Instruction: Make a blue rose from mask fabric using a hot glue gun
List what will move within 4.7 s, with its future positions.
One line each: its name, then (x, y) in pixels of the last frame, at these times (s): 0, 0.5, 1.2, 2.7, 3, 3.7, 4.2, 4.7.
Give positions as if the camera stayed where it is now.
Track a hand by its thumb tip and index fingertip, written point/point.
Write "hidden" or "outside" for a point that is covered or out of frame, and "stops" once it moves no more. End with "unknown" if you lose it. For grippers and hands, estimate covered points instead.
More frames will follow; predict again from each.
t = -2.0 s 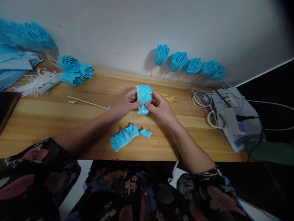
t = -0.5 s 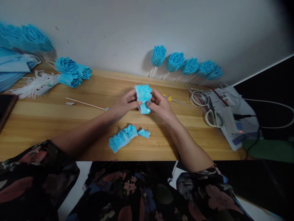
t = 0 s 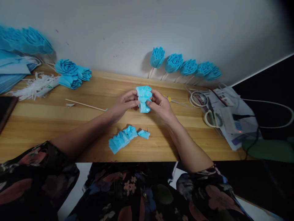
pleated blue mask fabric strip: (144, 98) (144, 100) (143, 95) (143, 97) (142, 95) (143, 96) (142, 94) (141, 93)
left hand: (141, 102)/(144, 96) (142, 104)/(141, 96) (139, 96)/(142, 91) (142, 104)/(143, 94) (141, 102)/(142, 90) (142, 102)/(142, 93) (141, 100)/(140, 89) (138, 97)/(140, 87)
right hand: (142, 101)/(143, 91) (141, 103)/(141, 97) (143, 101)/(143, 94) (142, 102)/(142, 97) (146, 97)/(143, 90) (143, 100)/(141, 95) (149, 95)/(144, 90) (146, 98)/(144, 92)

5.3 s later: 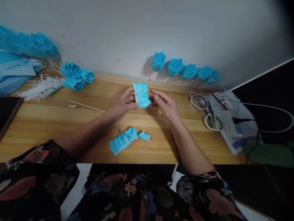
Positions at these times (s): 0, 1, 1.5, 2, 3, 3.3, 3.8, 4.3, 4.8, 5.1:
pleated blue mask fabric strip: (142, 95) (135, 97) (143, 101) (143, 109) (143, 115) (143, 114) (143, 113) (142, 112) (142, 115) (143, 115)
left hand: (141, 105)/(141, 90) (131, 87)/(135, 92) (142, 98)/(142, 104) (141, 97)/(137, 102) (145, 105)/(139, 108) (143, 104)/(138, 107) (143, 103)/(137, 107) (142, 101)/(137, 105) (144, 106)/(138, 109) (144, 107)/(139, 109)
right hand: (152, 96)/(148, 92) (139, 109)/(139, 110) (150, 99)/(145, 97) (148, 100)/(148, 108) (143, 104)/(143, 96) (148, 99)/(145, 94) (155, 93)/(148, 96) (148, 97)/(150, 105) (145, 101)/(143, 97) (149, 98)/(147, 94)

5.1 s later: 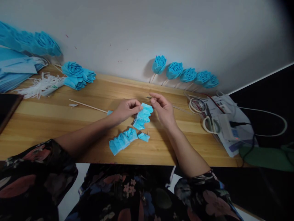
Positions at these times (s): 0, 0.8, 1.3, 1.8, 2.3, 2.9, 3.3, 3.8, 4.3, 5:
pleated blue mask fabric strip: (143, 116) (142, 113) (143, 112) (143, 116) (143, 114) (143, 113) (144, 114) (144, 108) (144, 110) (143, 107)
left hand: (144, 109)/(139, 110) (143, 103)/(137, 106) (143, 100)/(137, 105) (145, 107)/(139, 109) (144, 104)/(138, 107) (143, 102)/(138, 106) (144, 104)/(138, 107) (141, 96)/(139, 104) (144, 105)/(137, 108) (143, 104)/(137, 106)
right hand: (149, 99)/(148, 95) (151, 97)/(147, 94) (149, 100)/(147, 95) (144, 104)/(144, 96) (147, 101)/(146, 95) (146, 101)/(146, 95) (148, 101)/(146, 94) (147, 102)/(147, 93) (145, 103)/(144, 94) (148, 100)/(146, 94)

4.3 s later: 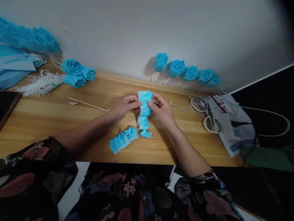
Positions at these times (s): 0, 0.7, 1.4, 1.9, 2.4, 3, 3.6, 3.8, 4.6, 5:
pleated blue mask fabric strip: (145, 109) (144, 106) (142, 102) (145, 104) (144, 104) (144, 107) (143, 104) (144, 105) (141, 98) (142, 99)
small folded blue fabric petal: (146, 134) (144, 132) (144, 126) (146, 126) (144, 123) (144, 124) (144, 118) (146, 122) (143, 114) (144, 115)
left hand: (145, 104)/(138, 107) (144, 103)/(138, 105) (142, 95)/(137, 102) (145, 104)/(139, 107) (142, 100)/(137, 104) (144, 105)/(138, 107) (142, 98)/(137, 103) (143, 99)/(140, 103) (141, 98)/(141, 93) (143, 102)/(144, 95)
right hand: (146, 102)/(145, 92) (149, 99)/(147, 92) (146, 102)/(145, 91) (145, 101)/(146, 90) (151, 97)/(150, 87) (146, 102)/(146, 90) (146, 103)/(146, 89) (144, 104)/(146, 89) (146, 102)/(147, 88) (146, 101)/(147, 90)

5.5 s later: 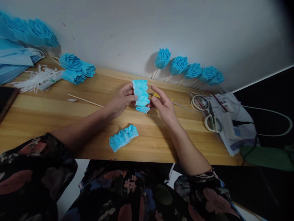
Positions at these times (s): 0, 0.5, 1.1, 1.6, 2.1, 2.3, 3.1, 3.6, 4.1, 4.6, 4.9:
pleated blue mask fabric strip: (141, 93) (136, 89) (131, 86) stops
small folded blue fabric petal: (143, 109) (152, 102) (150, 101) (146, 104) (144, 102) (143, 99) (144, 99) (143, 106) (146, 100) stops
left hand: (141, 98)/(141, 88) (137, 95)/(137, 88) (134, 98)/(133, 98) (142, 95)/(138, 106) (140, 99)/(136, 103) (138, 95)/(135, 100) (138, 95)/(135, 99) (141, 100)/(140, 102) (141, 96)/(141, 95) (145, 104)/(143, 106) (145, 103)/(141, 106)
right hand: (150, 96)/(148, 86) (154, 95)/(154, 87) (154, 95)/(153, 88) (150, 97)/(150, 89) (149, 98)/(150, 88) (150, 98)/(151, 89) (158, 92)/(154, 88) (143, 104)/(142, 102) (146, 100)/(147, 103) stops

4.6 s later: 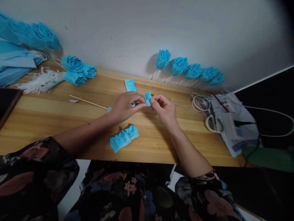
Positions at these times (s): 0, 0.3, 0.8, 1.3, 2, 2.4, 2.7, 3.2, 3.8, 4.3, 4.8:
left hand: (145, 105)/(143, 106) (145, 104)/(142, 106) (142, 100)/(140, 103) (142, 96)/(139, 100) (141, 95)/(138, 100) (143, 100)/(141, 105) (144, 100)/(143, 105) (144, 101)/(143, 105) (142, 100)/(139, 103) (145, 103)/(145, 105) (142, 103)/(142, 104)
right hand: (148, 98)/(150, 104) (146, 100)/(148, 104) (150, 97)/(151, 102) (156, 93)/(155, 99) (153, 99)/(150, 95) (148, 101)/(146, 104) (148, 101)/(147, 106) (147, 103)/(144, 106) (153, 95)/(153, 100) (150, 96)/(147, 101) (147, 98)/(144, 95)

